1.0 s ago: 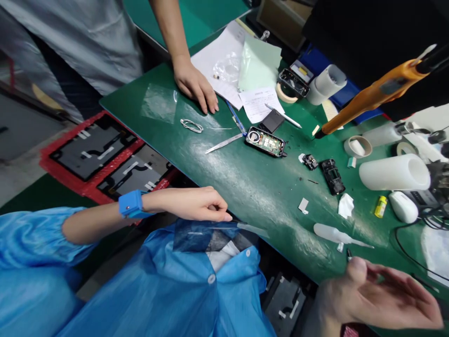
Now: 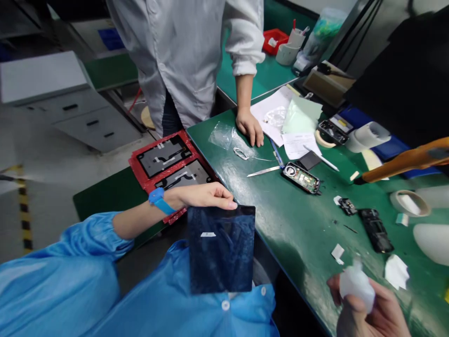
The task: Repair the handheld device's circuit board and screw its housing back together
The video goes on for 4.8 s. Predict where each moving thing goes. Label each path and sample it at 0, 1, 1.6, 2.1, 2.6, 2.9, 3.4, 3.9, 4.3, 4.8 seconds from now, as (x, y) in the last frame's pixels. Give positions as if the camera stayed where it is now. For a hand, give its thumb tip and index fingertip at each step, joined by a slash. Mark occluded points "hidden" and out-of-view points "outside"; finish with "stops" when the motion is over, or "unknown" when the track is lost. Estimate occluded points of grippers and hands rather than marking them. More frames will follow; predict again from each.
black glossy screen panel: (222, 249) (297, 229) (296, 229) (296, 228) (293, 229) (283, 229) (257, 266) (257, 285) (252, 288) (249, 289)
small white glue bottle with nozzle: (356, 286) (362, 241) (359, 242) (363, 246) (357, 230) (337, 228) (334, 224) stops
left hand: (241, 211)/(220, 214) (315, 202)/(285, 204) (314, 204)/(284, 204) (315, 204)/(283, 203) (316, 205)/(279, 202) (307, 214)/(273, 210) (288, 267)/(259, 256) (287, 285)/(262, 280) (282, 285)/(259, 283) (284, 286)/(259, 281)
right hand: (345, 290)/(345, 276) (347, 227)/(344, 231) (342, 229)/(346, 231) (346, 231)/(350, 234) (352, 226)/(357, 224) (328, 223)/(334, 215) (313, 298)/(308, 273) (314, 299)/(302, 312) (311, 292)/(306, 316) (308, 293)/(306, 314)

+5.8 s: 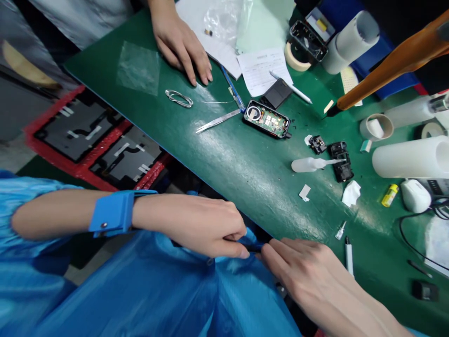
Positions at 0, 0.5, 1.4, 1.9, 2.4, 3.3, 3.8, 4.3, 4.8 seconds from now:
black glossy screen panel: (217, 253) (218, 252) (219, 249) (218, 244) (202, 225) (199, 218) stops
small white glue bottle with nozzle: (307, 165) (307, 165) (307, 165) (307, 165) (307, 165) (297, 223) (285, 234) stops
left hand: (244, 252)/(217, 245) (248, 248)/(219, 246) (248, 248)/(224, 247) (248, 243)/(222, 239) (234, 212)/(203, 207) (222, 195)/(196, 198) stops
right hand: (271, 247)/(273, 271) (270, 256)/(273, 277) (271, 253)/(270, 274) (271, 247)/(277, 273) (286, 230)/(302, 188) (287, 230)/(285, 215) (268, 224)/(270, 219) (264, 221)/(265, 219) (265, 222)/(267, 218)

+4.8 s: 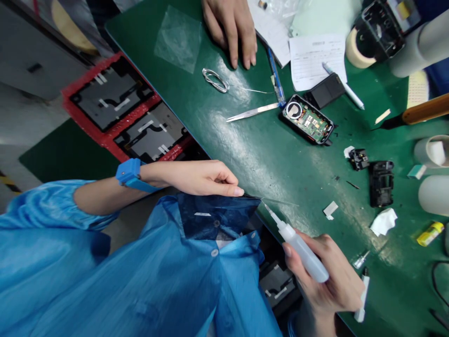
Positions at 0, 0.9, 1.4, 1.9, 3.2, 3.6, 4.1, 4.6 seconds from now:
black glossy screen panel: (217, 217) (216, 217) (216, 218) (216, 218) (223, 244) (226, 255) (227, 255) (228, 250)
small white glue bottle with nozzle: (305, 254) (296, 262) (291, 265) (291, 264) (330, 209) stops
left hand: (249, 198)/(216, 194) (247, 201)/(215, 193) (246, 198)/(216, 193) (245, 197)/(215, 193) (263, 242)/(236, 232) (265, 250)/(241, 244) (261, 256)/(236, 255) (254, 249)/(231, 249)
right hand: (285, 237)/(290, 234) (281, 241)/(284, 237) (277, 243)/(285, 234) (278, 243)/(291, 229) (318, 211)/(364, 202) (324, 327)/(323, 265) (307, 278)/(295, 293) (288, 273)/(290, 291)

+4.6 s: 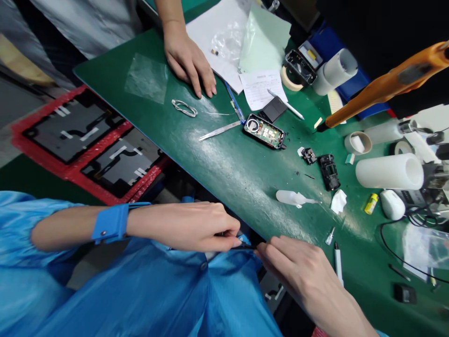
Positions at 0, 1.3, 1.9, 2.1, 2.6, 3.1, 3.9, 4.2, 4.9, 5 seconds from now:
black glossy screen panel: (214, 249) (211, 245) (210, 243) (210, 242) (206, 240) (197, 233) (198, 244) (198, 246) stops
small white glue bottle with nozzle: (289, 198) (289, 198) (289, 198) (289, 198) (289, 198) (289, 198) (296, 199) (288, 240) (256, 254) (255, 256)
left hand: (237, 243)/(217, 248) (220, 245)/(213, 248) (227, 250)/(205, 250) (227, 245)/(204, 249) (222, 237)/(199, 244) (217, 222)/(198, 229) (223, 195)/(197, 192) (222, 195)/(199, 193) (224, 200)/(201, 198) (224, 200)/(201, 198)
right hand: (264, 253)/(270, 270) (243, 255)/(240, 255) (239, 257)/(238, 262) (236, 251)/(235, 260) (231, 246)/(232, 257) (227, 232)/(228, 236) (284, 196)/(288, 192) (277, 241)/(280, 225) (245, 244)/(249, 239) (245, 245)/(249, 240)

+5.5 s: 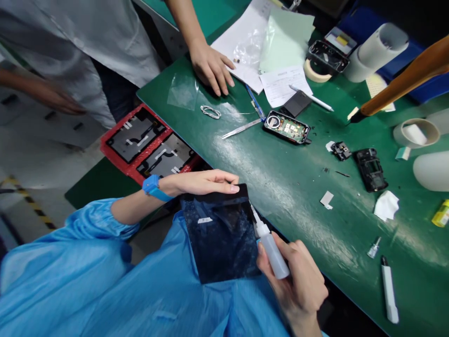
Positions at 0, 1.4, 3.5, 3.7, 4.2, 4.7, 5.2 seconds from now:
black glossy screen panel: (220, 234) (213, 231) hidden (210, 229) (222, 219) (227, 222) (227, 225)
small white glue bottle with nozzle: (274, 254) (272, 282) (345, 279) (339, 232) (337, 223) stops
left hand: (242, 191)/(222, 190) (230, 190)/(211, 191) unknown
right hand: (263, 244)/(265, 240) (264, 271)/(264, 270) (327, 270)/(341, 270) (326, 228)/(344, 233) (327, 235)/(383, 246) (252, 232)/(252, 229) (252, 231)/(250, 234)

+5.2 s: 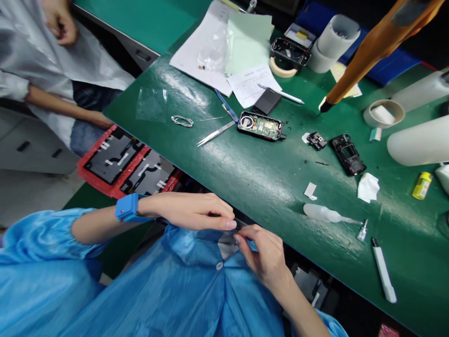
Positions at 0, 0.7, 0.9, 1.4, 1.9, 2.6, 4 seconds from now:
left hand: (237, 227)/(213, 231) (237, 225)/(214, 232) (236, 226)/(212, 232) (236, 222)/(211, 227) (237, 228)/(210, 227) (237, 217)/(220, 224) (228, 208)/(210, 216)
right hand: (237, 235)/(235, 239) (237, 236)/(234, 244) (236, 239)/(233, 245) (235, 241)/(235, 249) (235, 241)/(235, 249) (234, 239)/(234, 249) (231, 245)/(231, 253)

